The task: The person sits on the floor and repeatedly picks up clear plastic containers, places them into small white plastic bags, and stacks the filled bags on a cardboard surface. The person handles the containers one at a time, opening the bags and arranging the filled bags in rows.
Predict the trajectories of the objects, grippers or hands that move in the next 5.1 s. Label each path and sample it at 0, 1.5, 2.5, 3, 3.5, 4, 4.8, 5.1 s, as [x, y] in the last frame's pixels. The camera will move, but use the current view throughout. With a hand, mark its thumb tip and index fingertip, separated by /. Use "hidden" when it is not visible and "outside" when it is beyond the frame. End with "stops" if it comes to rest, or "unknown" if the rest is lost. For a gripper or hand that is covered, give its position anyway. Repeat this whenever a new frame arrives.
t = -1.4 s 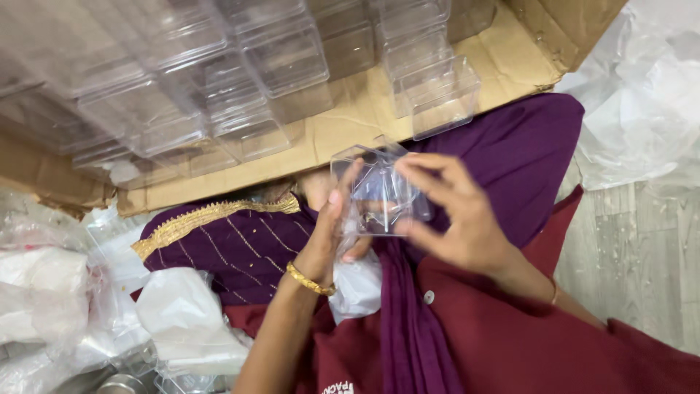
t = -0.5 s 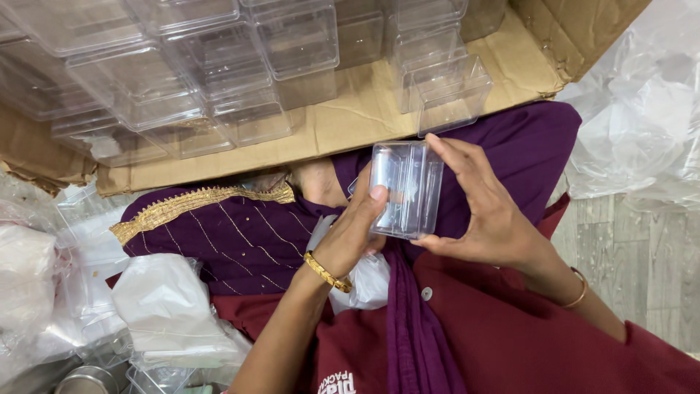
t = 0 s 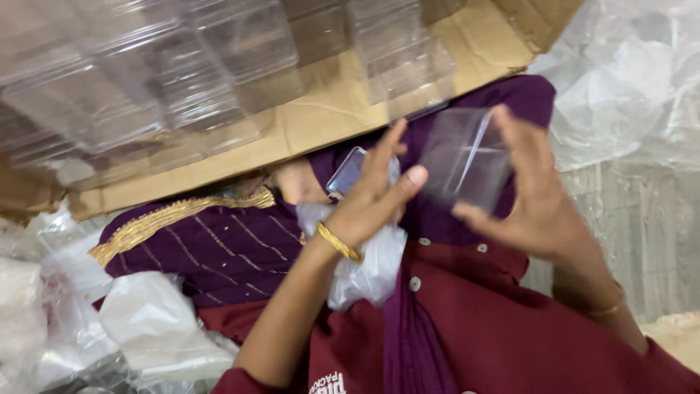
clear plastic container: [462, 159] [479, 189] [502, 165] [502, 165] [498, 193] [495, 216] [583, 93] [594, 87]
clear container lid: [489, 162] [502, 195] hidden hidden hidden hidden hidden hidden
bunch of plastic bags: [363, 260] [373, 249] [406, 218] [401, 236] [390, 219] [378, 214] [420, 204] [412, 205]
thin plastic bag: hidden hidden hidden [543, 212] [515, 219] [493, 214] [582, 100] [591, 104]
left hand: [418, 173]/[397, 120] [479, 176]/[477, 136] [454, 152]/[438, 160] [470, 186]/[446, 188] [460, 155]/[463, 145] [420, 165]/[422, 158] [461, 155]/[473, 144] [443, 146]/[449, 147]
right hand: [456, 216]/[495, 114] [498, 194]/[498, 143] [478, 182]/[475, 177] [601, 203]/[594, 217] [552, 160]/[548, 150] [508, 165]/[497, 158] [556, 120]/[612, 102] [477, 155]/[473, 147]

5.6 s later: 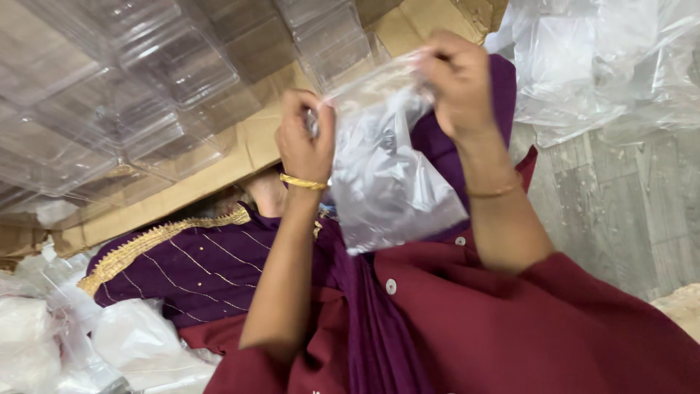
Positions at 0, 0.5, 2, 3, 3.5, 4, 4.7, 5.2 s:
bunch of plastic bags: [377, 186] [361, 191] [392, 190] [368, 190] [333, 182] [257, 213] [295, 189] [315, 190]
thin plastic bag: [388, 137] [407, 116] [572, 77] hidden hidden hidden hidden hidden
thin plastic bag: hidden hidden hidden [375, 150] [550, 89] hidden hidden hidden
clear plastic container: hidden hidden hidden hidden hidden [199, 165] [257, 114] [266, 121]
left hand: [325, 102]/[316, 106] [331, 124]/[334, 113] [389, 120]/[397, 115] [327, 137]/[328, 126] [288, 142]/[279, 119] [200, 176]/[184, 154] [238, 145]/[235, 119] [279, 161]/[287, 152]
right hand: [420, 60]/[420, 63] [400, 87]/[394, 81] [421, 112]/[413, 107] [390, 113]/[387, 106] [616, 59]/[564, 52] unknown

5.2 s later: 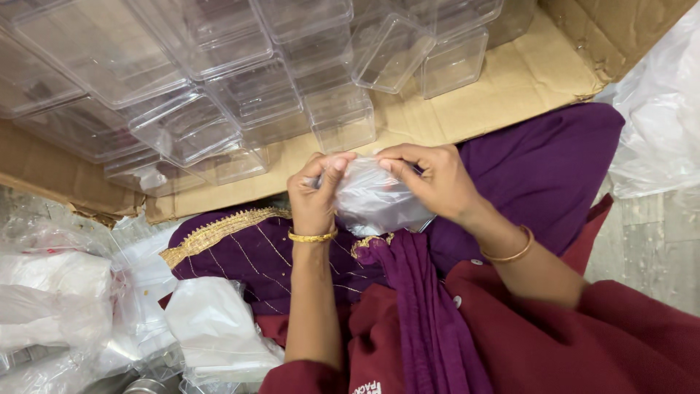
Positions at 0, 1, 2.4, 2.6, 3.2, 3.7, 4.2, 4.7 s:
bunch of plastic bags: [375, 197] [381, 218] [421, 218] [422, 216] [382, 164] [382, 229] [396, 217] [413, 204]
thin plastic bag: hidden [403, 195] [677, 117] [677, 117] hidden hidden hidden hidden
thin plastic bag: hidden hidden hidden hidden [376, 74] [410, 190] [409, 245] outside
clear plastic container: [392, 53] [392, 53] [392, 53] [392, 53] hidden hidden [418, 276] outside
left hand: [348, 163]/[354, 156] [335, 169]/[341, 159] [410, 146]/[413, 139] [409, 150]/[414, 157] [339, 83]/[333, 82] [380, 170]/[386, 159] [429, 138]/[437, 135] [413, 131]/[433, 126]
right hand: [390, 164]/[385, 158] [406, 143]/[398, 135] [429, 173]/[425, 164] [443, 166]/[434, 159] [411, 33]/[395, 21] [446, 158]/[443, 154] [446, 200]/[419, 192] outside

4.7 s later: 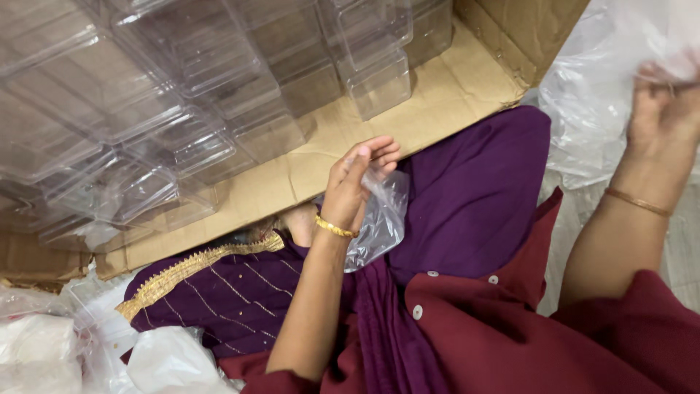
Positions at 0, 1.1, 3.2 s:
bunch of plastic bags: [377, 217] [408, 209] hidden
thin plastic bag: [656, 44] [610, 97] hidden
left hand: [366, 147]/[387, 139] [356, 153]/[351, 169] [543, 152]/[539, 98]
right hand: outside/[694, 32] [481, 148]/[469, 166] unknown

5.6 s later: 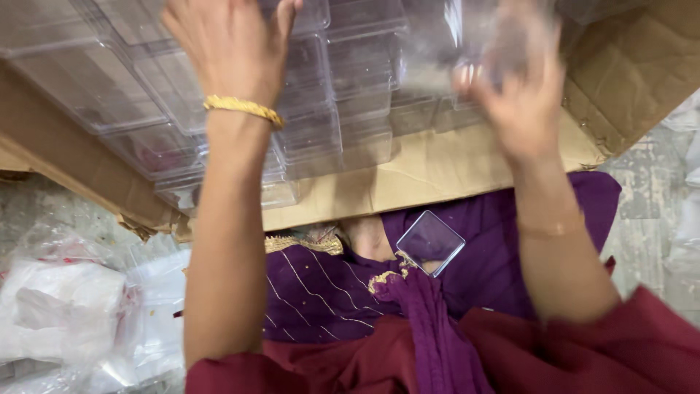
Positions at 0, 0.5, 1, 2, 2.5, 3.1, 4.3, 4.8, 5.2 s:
clear plastic container: [476, 44] [485, 75] [519, 71] [432, 61] [464, 81] [472, 78] hidden hidden hidden
clear plastic container: hidden hidden [339, 194] [313, 176] hidden hidden [381, 182] [376, 189] [376, 189]
clear plastic container: hidden hidden hidden hidden [549, 108] [558, 160] [510, 112] [613, 132] hidden
clear plastic container: hidden hidden hidden hidden hidden hidden hidden [476, 157] [483, 240]
left hand: [288, 2]/outside [207, 53]/[176, 14] [312, 205]/[302, 177] [304, 194]/[287, 170] [375, 99]/[377, 43] [446, 129]/[465, 48] [373, 201]/[365, 175] [478, 176]/[511, 140] [473, 259]/[476, 218]
right hand: [450, 88]/[481, 37] [393, 157]/[420, 103] [491, 109]/[588, 70] [443, 83]/[469, 46] [435, 159]/[448, 127] [551, 186]/[586, 157] [476, 132]/[527, 89] [630, 151]/[666, 124] [469, 115]/[492, 78]

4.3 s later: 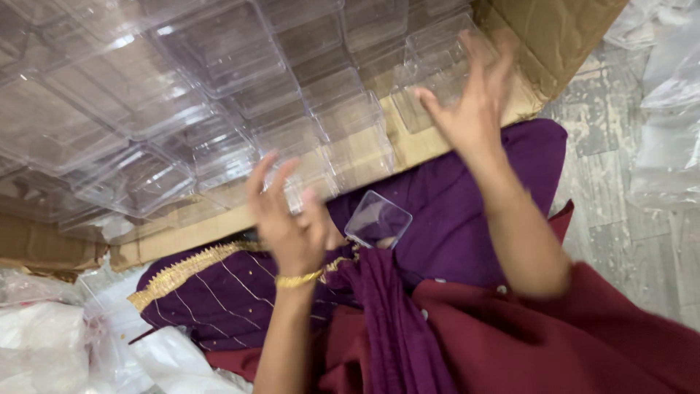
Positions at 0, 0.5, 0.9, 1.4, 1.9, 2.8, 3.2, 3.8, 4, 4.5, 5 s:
clear square lid: [378, 220] [378, 220] [378, 220] [378, 220] [378, 220] [378, 220] [378, 220] [378, 220] [378, 220] [381, 232] [529, 187]
clear plastic container: [443, 63] [551, 69] hidden hidden hidden hidden hidden hidden hidden hidden hidden
clear plastic container: hidden [425, 116] [436, 208] [371, 229] [368, 242] [345, 259] [355, 266] [468, 95] [436, 81] [431, 91] [431, 91]
clear container lid: hidden hidden hidden hidden [394, 240] [388, 253] [380, 262] hidden hidden hidden hidden
left hand: [312, 190]/[295, 164] [431, 136]/[457, 91] [429, 228]/[425, 187] [340, 231]/[339, 198] [340, 221]/[371, 204] [307, 236]/[341, 210] [322, 242]/[350, 216] [86, 262]/[83, 263] [137, 265]/[134, 256] [322, 287]/[321, 262] [355, 308]/[340, 282]
right hand: [416, 91]/[460, 32] [572, 88]/[610, 49] [405, 72]/[426, 24] [414, 217]/[414, 185] [400, 266]/[401, 229] [393, 309]/[370, 202] [389, 321]/[360, 212] [427, 122]/[498, 58] [413, 101]/[462, 51] [398, 189]/[389, 162] [529, 211]/[542, 148]

